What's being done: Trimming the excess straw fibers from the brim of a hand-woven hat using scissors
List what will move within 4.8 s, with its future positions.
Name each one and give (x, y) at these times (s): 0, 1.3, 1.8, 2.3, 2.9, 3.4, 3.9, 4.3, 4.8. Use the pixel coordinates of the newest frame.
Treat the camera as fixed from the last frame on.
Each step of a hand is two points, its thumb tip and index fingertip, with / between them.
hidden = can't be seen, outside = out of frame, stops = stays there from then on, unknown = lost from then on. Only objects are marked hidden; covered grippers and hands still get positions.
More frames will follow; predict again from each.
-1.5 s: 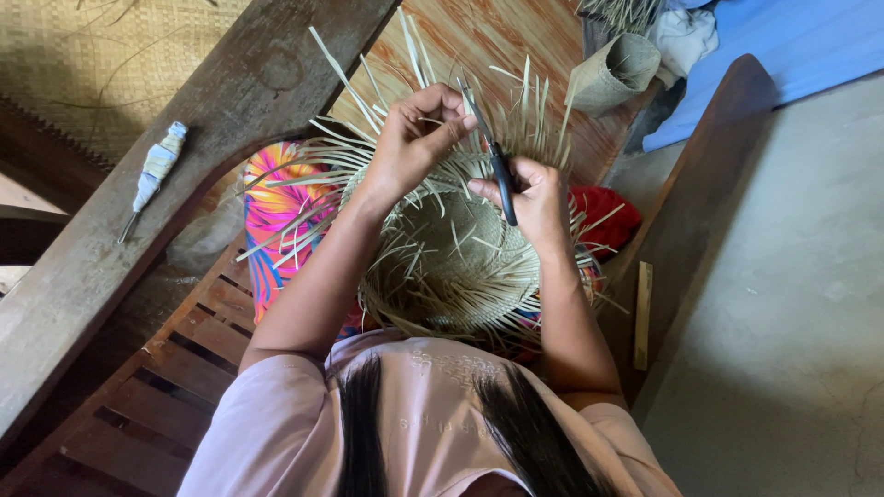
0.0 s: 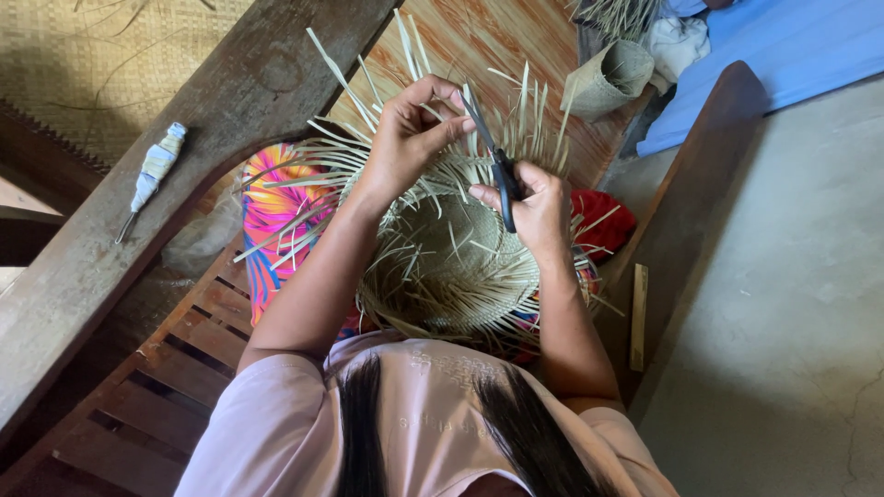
left hand: (478, 125)/(465, 111) (481, 133)/(467, 121) (472, 147)/(468, 117) (459, 116)/(441, 115) (475, 132)/(464, 133) (477, 137)/(467, 139) (481, 143)/(476, 138) stops

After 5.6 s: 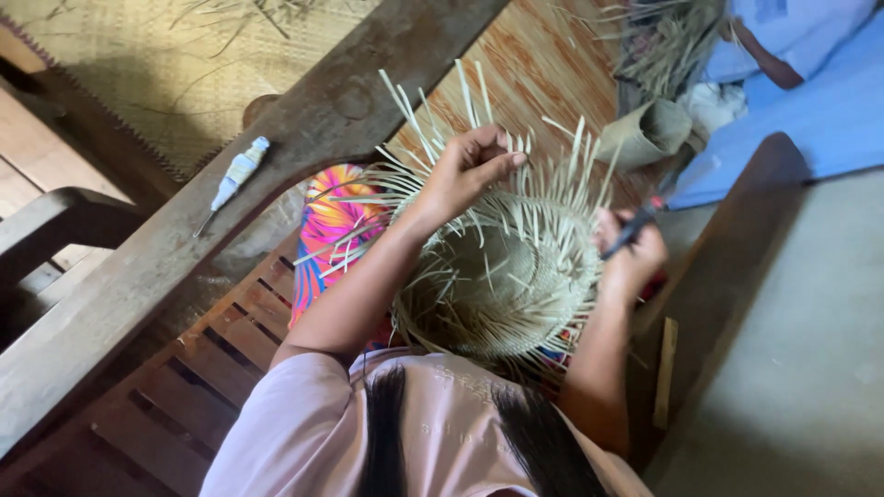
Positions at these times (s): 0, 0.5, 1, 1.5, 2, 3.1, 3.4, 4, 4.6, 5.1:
black-handled scissors: (652, 210) (640, 216) (606, 219) (610, 236) (613, 245) (614, 246) (615, 242) (686, 252) (557, 201) (554, 198)
woven straw hat: (492, 269) (497, 271) (494, 267) (489, 267) (495, 272) (495, 271) (495, 268) (511, 271) (507, 273) (504, 278)
left hand: (524, 163)/(516, 155) (527, 154)/(522, 150) (521, 152)/(516, 152) (483, 95)/(486, 84) (493, 187)/(481, 183) (520, 180)/(504, 167) (519, 169)/(513, 157) (543, 166)/(541, 167) (543, 160)/(546, 154) (550, 167)/(553, 167)
right hand: (602, 210)/(617, 213) (598, 224)/(625, 219) (573, 229)/(606, 214) (575, 241)/(605, 261) (578, 251)/(603, 268) (580, 252)/(603, 263) (581, 250)/(607, 268) (653, 242)/(689, 243) (527, 232)/(553, 229) (520, 227)/(548, 234)

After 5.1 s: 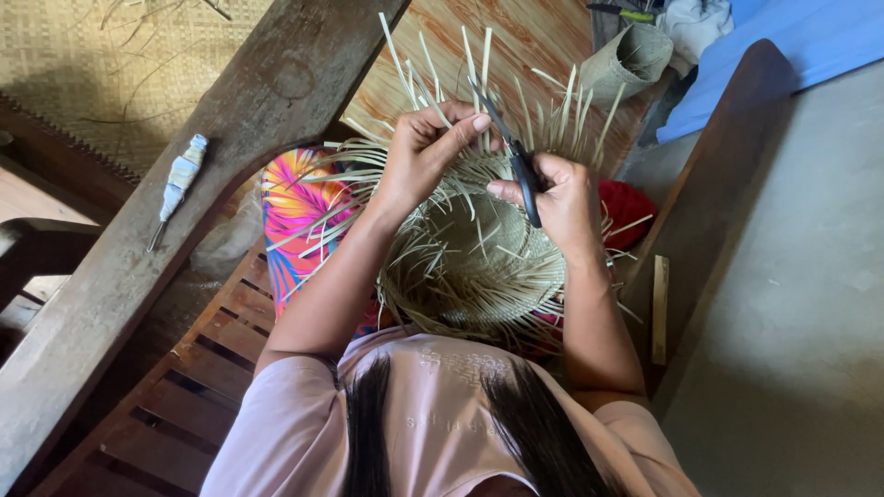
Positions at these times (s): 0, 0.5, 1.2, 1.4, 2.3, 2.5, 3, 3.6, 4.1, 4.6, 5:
black-handled scissors: (514, 149) (512, 148) (519, 153) (515, 155) (516, 146) (536, 141) (500, 160) (495, 150) (501, 148) (587, 149) (585, 159)
left hand: (498, 116)/(502, 116) (495, 119)/(498, 117) (490, 124)/(499, 135) (497, 128)/(500, 145) (499, 127)/(498, 147) (483, 146)/(482, 107) (470, 115)/(487, 102) (491, 122)/(487, 142) (486, 127)/(483, 148) (434, 130)/(433, 93) (402, 127)/(402, 111)
right hand: (482, 187)/(514, 189) (480, 186)/(508, 189) (487, 197)/(510, 190) (485, 198)/(510, 190) (483, 187)/(508, 190) (508, 181)/(523, 182) (481, 206)/(504, 200) (476, 191)/(503, 193) (472, 195)/(501, 198) (547, 167)/(554, 175) (545, 177)/(555, 187)

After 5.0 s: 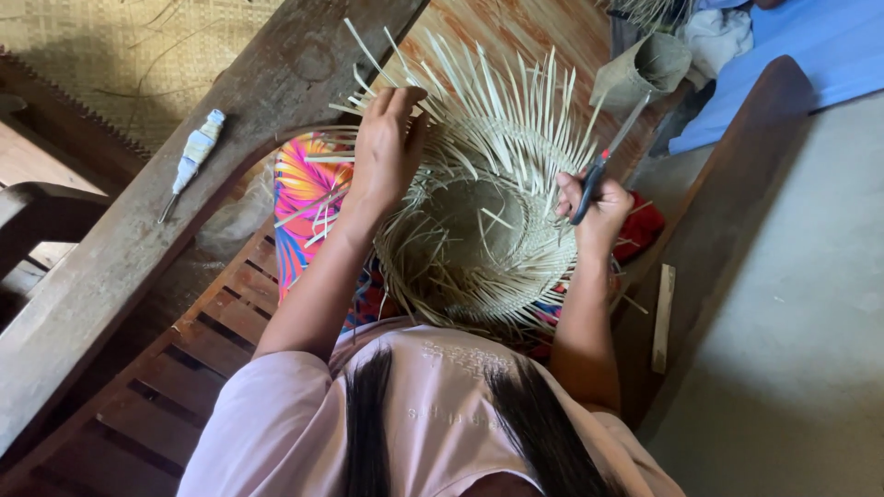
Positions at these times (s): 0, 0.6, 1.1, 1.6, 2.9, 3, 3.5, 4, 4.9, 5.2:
black-handled scissors: (602, 159) (609, 174) (671, 182) (603, 239) (589, 178) (587, 179) (588, 181) (608, 177) (581, 192) (579, 193)
woven straw hat: (472, 226) (476, 226) (490, 205) (452, 224) (477, 229) stops
left hand: (422, 113)/(424, 96) (464, 123)/(447, 115) (523, 97)/(494, 44) (563, 142)/(539, 87) (594, 160)/(590, 162) (590, 160)/(588, 158) (595, 159)/(587, 164) (583, 179)/(580, 146) (575, 167)/(556, 132) (587, 152)/(559, 153)
right hand: (561, 175)/(570, 185) (564, 189)/(574, 197) (610, 194)/(620, 199) (552, 251)/(559, 256) (550, 204)/(573, 218) (549, 204)/(573, 221) (550, 205)/(573, 220) (566, 206)/(577, 219) (549, 220)/(563, 226) (544, 221)/(564, 230)

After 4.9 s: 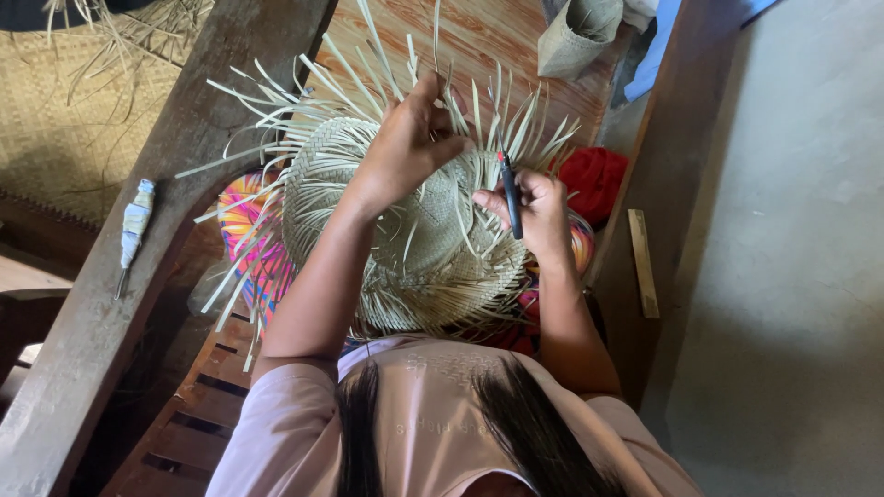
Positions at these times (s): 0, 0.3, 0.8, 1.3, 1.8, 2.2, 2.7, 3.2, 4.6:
left hand: (480, 141)/(448, 114) (484, 124)/(456, 132) (487, 127)/(455, 143) (487, 130)/(466, 144) (482, 119)/(465, 142) (477, 116)/(459, 139) (479, 124)/(468, 122) (477, 116)/(474, 125) (479, 116)/(470, 131)

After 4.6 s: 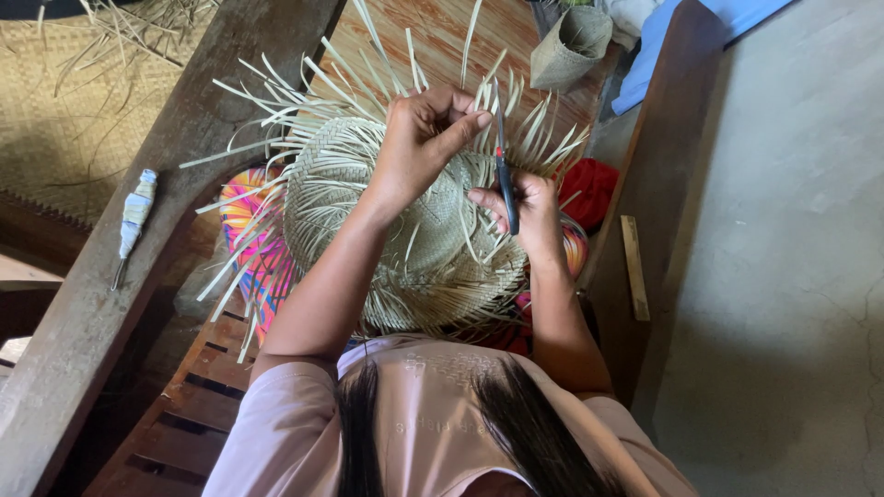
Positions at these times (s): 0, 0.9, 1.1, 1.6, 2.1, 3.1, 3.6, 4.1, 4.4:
black-handled scissors: (500, 156) (498, 159) (496, 157) (494, 155) (506, 159) (498, 150) (498, 147) (515, 143) (516, 157)
left hand: (490, 115)/(480, 130) (492, 123)/(485, 122) (493, 123)/(488, 123) (490, 124)/(484, 123) (490, 122)/(483, 124) (489, 122)/(488, 123) (489, 121)/(484, 133) (480, 121)/(485, 118) (461, 119)/(438, 66)
right hand: (471, 191)/(496, 204) (472, 198)/(486, 200) (470, 195)/(487, 199) (467, 193)/(481, 195) (476, 197)/(488, 201) (470, 186)/(487, 198) (468, 185)/(489, 199) (477, 179)/(489, 187) (482, 196)/(495, 198)

